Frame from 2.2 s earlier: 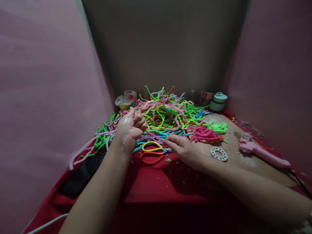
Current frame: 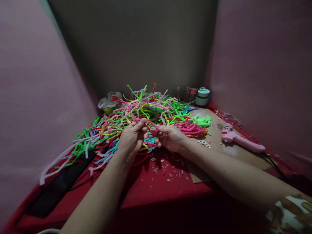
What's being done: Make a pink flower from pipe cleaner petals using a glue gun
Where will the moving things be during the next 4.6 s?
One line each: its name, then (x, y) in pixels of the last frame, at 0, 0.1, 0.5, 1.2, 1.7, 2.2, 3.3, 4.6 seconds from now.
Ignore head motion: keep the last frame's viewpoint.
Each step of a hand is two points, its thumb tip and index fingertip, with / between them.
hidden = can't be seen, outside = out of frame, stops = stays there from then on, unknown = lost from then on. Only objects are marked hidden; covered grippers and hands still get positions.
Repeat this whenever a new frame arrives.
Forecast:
hot pink pipe cleaner: (149, 123) (149, 123) (146, 124) (146, 124) (145, 126) (147, 131) (149, 129) (150, 131)
left hand: (147, 121)/(145, 123) (146, 121)/(144, 123) (146, 120)/(144, 122) (154, 128)/(153, 130) (154, 131)/(153, 133) (147, 126)/(143, 134) (155, 131)/(150, 136) (154, 135)/(147, 141)
right hand: (156, 126)/(153, 131) (156, 125)/(152, 131) (152, 130)/(156, 131) (152, 134)/(154, 135) (151, 138)/(153, 139) (151, 143)/(156, 146) (154, 137)/(152, 137) (155, 137)/(157, 143)

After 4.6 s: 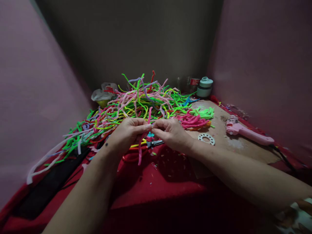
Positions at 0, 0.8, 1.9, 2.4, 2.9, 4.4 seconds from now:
hot pink pipe cleaner: (149, 124) (146, 119) (147, 114) (150, 117) (163, 104) (158, 110)
scissors with yellow and red handles: (141, 148) (141, 148) (141, 148) (141, 148) (146, 146) (141, 132)
left hand: (153, 128)/(146, 135) (152, 126)/(149, 129) (148, 121)/(143, 130) (142, 118)/(143, 124) (142, 149)/(138, 151) (132, 139)/(133, 139)
right hand: (154, 130)/(156, 137) (152, 130)/(155, 136) (149, 131)/(153, 132) (153, 125)/(156, 125) (163, 112)/(164, 112) (159, 120)/(162, 120)

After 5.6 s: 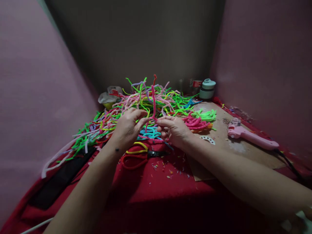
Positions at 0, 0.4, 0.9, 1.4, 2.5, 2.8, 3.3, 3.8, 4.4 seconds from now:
hot pink pipe cleaner: (154, 114) (151, 114) (151, 121) (156, 117) (153, 118) (150, 119) (153, 118) (149, 118) (150, 118)
left hand: (149, 119)/(148, 118) (155, 120)/(152, 124) (153, 125)/(154, 127) (153, 122)/(155, 123) (153, 121)/(150, 119) (152, 122)/(152, 127) (152, 124)/(149, 129) stops
right hand: (157, 121)/(158, 123) (155, 123)/(157, 124) (154, 129)/(155, 128) (156, 124)/(158, 125) (155, 124)/(158, 124) (152, 126)/(154, 127) (152, 130)/(154, 131) (151, 131)/(154, 133) (151, 133)/(153, 133)

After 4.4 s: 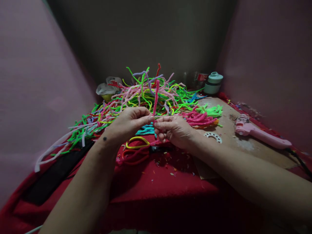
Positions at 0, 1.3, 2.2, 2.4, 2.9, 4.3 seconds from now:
hot pink pipe cleaner: (155, 110) (154, 125) (155, 122) (156, 121) (158, 124) (152, 117)
right hand: (155, 126)/(157, 127) (158, 119)/(159, 123) (157, 124)/(158, 132) (157, 123)/(159, 133) (154, 123)/(158, 129) (153, 121)/(156, 133)

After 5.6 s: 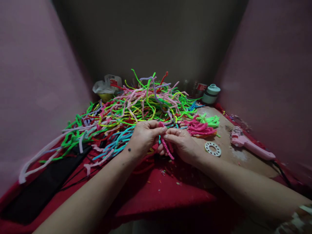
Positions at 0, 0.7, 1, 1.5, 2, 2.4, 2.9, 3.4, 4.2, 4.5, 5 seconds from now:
hot pink pipe cleaner: (163, 136) (163, 134) (163, 134) (159, 138) (160, 141) (163, 140) (171, 129) (175, 130) (168, 127) stops
left hand: (170, 130)/(164, 134) (167, 131)/(163, 133) (167, 136)/(165, 139) (164, 138)/(163, 141) (164, 140)/(161, 145) (165, 138)/(158, 144) (165, 134)/(169, 127) (172, 143)/(178, 142) (164, 138)/(166, 141) (163, 141)/(167, 141) (165, 132)/(160, 127)
right hand: (164, 136)/(163, 141) (164, 133)/(166, 140) (164, 137)/(167, 144) (161, 135)/(163, 139) (161, 135)/(157, 134) (163, 133)/(161, 133) (172, 119)/(175, 123) (173, 121)/(174, 124) (169, 126)/(169, 129) (168, 127)/(167, 131) (169, 125)/(169, 128)

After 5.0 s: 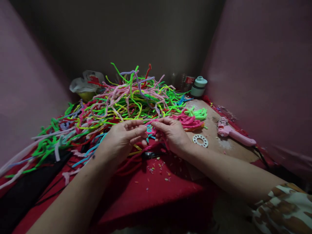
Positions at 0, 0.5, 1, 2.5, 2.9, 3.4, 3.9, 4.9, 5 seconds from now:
hot pink pipe cleaner: (152, 124) (149, 127) (154, 128) (145, 124) (150, 123) (148, 126) (150, 126) (155, 134) (155, 134)
left hand: (149, 130)/(145, 125) (155, 132)/(148, 135) (156, 138)/(152, 134) (145, 126)/(142, 129) (152, 132)/(148, 135) (150, 130)/(147, 135) (151, 132)/(151, 130) (158, 143)/(159, 144) (158, 144)/(160, 143)
right hand: (153, 122)/(154, 125) (152, 125)/(151, 129) (152, 124)/(153, 126) (150, 129)/(153, 131) (155, 120)/(158, 124) (150, 129)/(151, 132) (152, 124)/(157, 126) stops

